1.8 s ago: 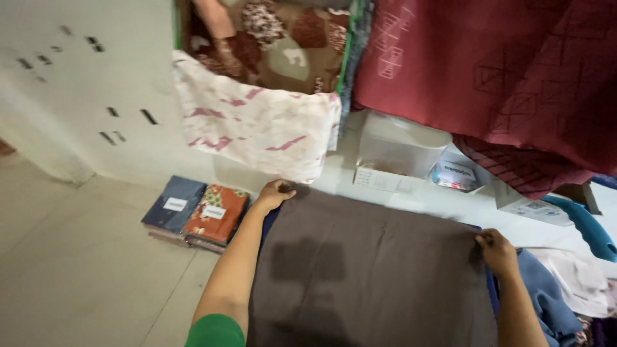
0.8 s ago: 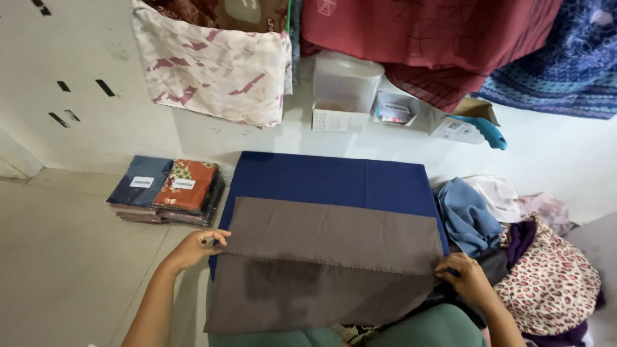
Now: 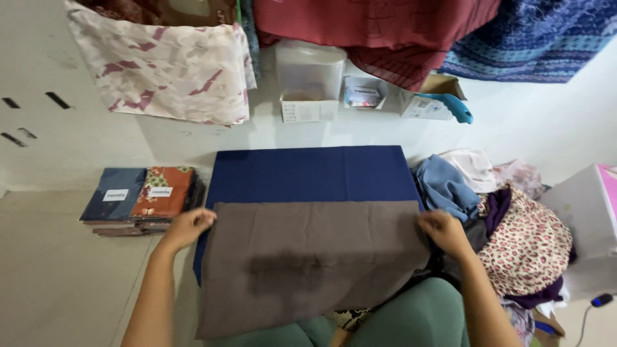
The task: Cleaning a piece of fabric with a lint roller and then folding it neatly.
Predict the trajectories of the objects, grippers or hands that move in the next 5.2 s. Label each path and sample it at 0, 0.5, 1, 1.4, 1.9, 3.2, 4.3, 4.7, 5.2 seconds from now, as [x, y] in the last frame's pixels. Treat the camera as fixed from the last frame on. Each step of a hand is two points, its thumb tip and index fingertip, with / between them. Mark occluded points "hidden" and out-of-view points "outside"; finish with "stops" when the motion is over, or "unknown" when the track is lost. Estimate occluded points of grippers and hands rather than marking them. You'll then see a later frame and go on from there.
gray-brown fabric: [310, 260] [310, 260] [319, 246] [320, 208] [316, 210] stops
left hand: [213, 221]/[217, 216] [223, 208]/[221, 205] [203, 188]/[201, 184] [218, 138]/[211, 137] [232, 149]/[225, 151] [245, 167]/[242, 155] [245, 191]/[237, 173] [244, 191]/[236, 173] [242, 188]/[229, 169]
right hand: [421, 224]/[418, 218] [406, 207]/[409, 204] [454, 192]/[453, 195] [419, 129]/[421, 132] [394, 143]/[400, 146] [384, 162]/[392, 149] [384, 192]/[387, 174] stops

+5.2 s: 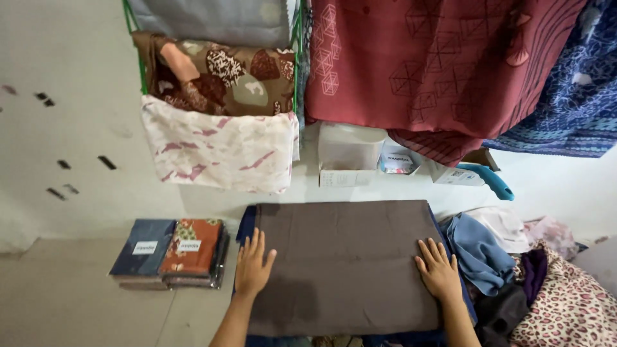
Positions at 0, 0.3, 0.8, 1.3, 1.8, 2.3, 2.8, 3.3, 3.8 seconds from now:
gray-brown fabric: [345, 268] [345, 268] [347, 261] [345, 255] [348, 257] [352, 242] [345, 241] [342, 243] [339, 239]
left hand: [274, 251]/[261, 231] [284, 303]/[283, 280] [258, 336]/[272, 305] [262, 301]/[252, 294] [253, 294]/[253, 296] [257, 229]/[253, 231] [267, 214]/[263, 217] [264, 214]/[257, 223] [258, 214]/[254, 223]
right hand: [415, 259]/[420, 240] [419, 269]/[423, 250] [439, 329]/[422, 305] [457, 297]/[454, 297] [455, 295]/[455, 287] [459, 229]/[460, 231] [424, 207]/[432, 213] [425, 204]/[427, 204] [423, 202]/[425, 202]

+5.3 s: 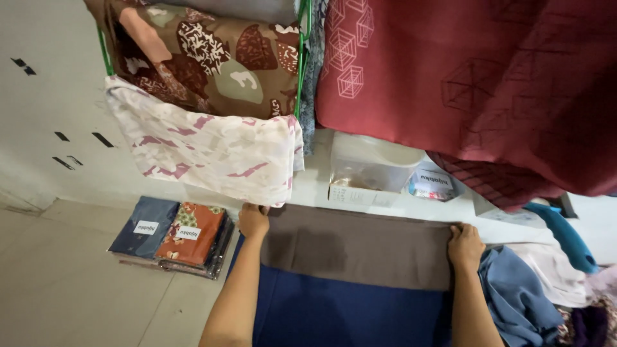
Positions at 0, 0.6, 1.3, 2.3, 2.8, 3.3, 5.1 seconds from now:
gray-brown fabric: [357, 248] [369, 298] [353, 287] [360, 294] stops
blue-handled lint roller: [561, 229] [561, 229] [561, 229] [561, 229] [561, 229] [450, 278] hidden
left hand: [264, 207]/[257, 208] [218, 248]/[214, 240] [261, 242]/[253, 232] [287, 274]/[281, 248] stops
right hand: [453, 223]/[460, 226] [550, 299]/[550, 299] [463, 261]/[474, 267] [441, 290]/[454, 268] [598, 210]/[596, 214] [461, 328]/[476, 300] unknown

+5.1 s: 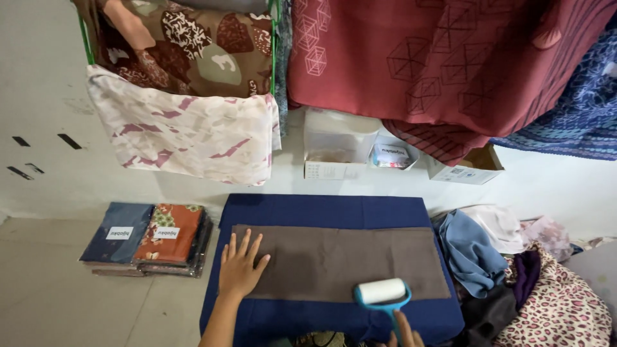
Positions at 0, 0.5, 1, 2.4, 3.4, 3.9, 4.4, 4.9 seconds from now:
blue-handled lint roller: hidden [379, 230] [409, 286] [411, 223] [296, 265] stops

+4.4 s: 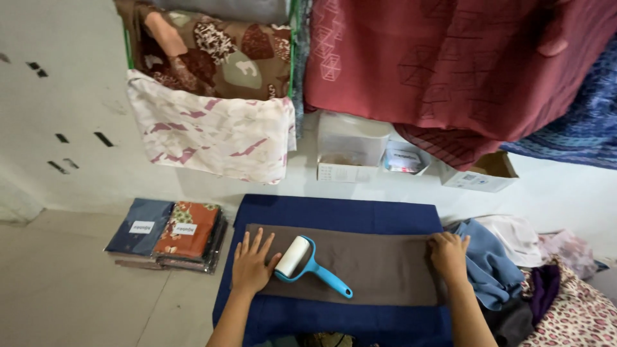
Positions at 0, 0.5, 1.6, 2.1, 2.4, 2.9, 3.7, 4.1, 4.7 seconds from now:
blue-handled lint roller: [308, 263] [306, 264] [343, 270] [449, 263] [414, 258] [392, 277] [299, 279] [259, 276] [288, 251]
left hand: [280, 255]/[272, 234] [279, 256]/[272, 235] [278, 258]/[271, 238] [278, 258]/[272, 238] [278, 258]/[272, 238] [278, 257]/[272, 237] [236, 244]/[236, 230] [219, 247]/[223, 234] [270, 246]/[265, 230]
right hand: [431, 244]/[428, 241] [320, 277]/[324, 254] [350, 264]/[358, 262] [460, 254]/[468, 262] [432, 254]/[442, 263] [402, 268]/[412, 272] [305, 269]/[323, 275] [269, 264]/[285, 269] [297, 237]/[310, 245]

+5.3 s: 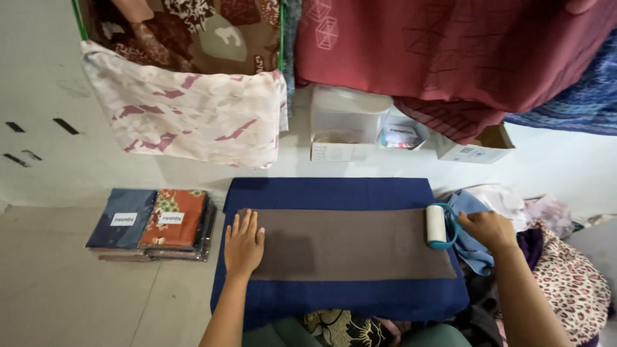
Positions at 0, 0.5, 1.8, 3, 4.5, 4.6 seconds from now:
gray-brown fabric: [342, 245] [342, 245] [342, 245] [344, 249] [389, 243] [388, 244]
blue-handled lint roller: [445, 226] [318, 249] [494, 140] [500, 154] stops
left hand: [262, 230]/[254, 212] [262, 230]/[255, 213] [243, 230]/[227, 225] [256, 237]/[258, 214] [366, 231]/[369, 228] [352, 236]/[353, 230]
right hand: [455, 213]/[465, 227] [326, 234]/[339, 239] [497, 149]/[502, 146] [340, 285]/[326, 218] [429, 250]/[435, 222] [430, 251]/[433, 225]

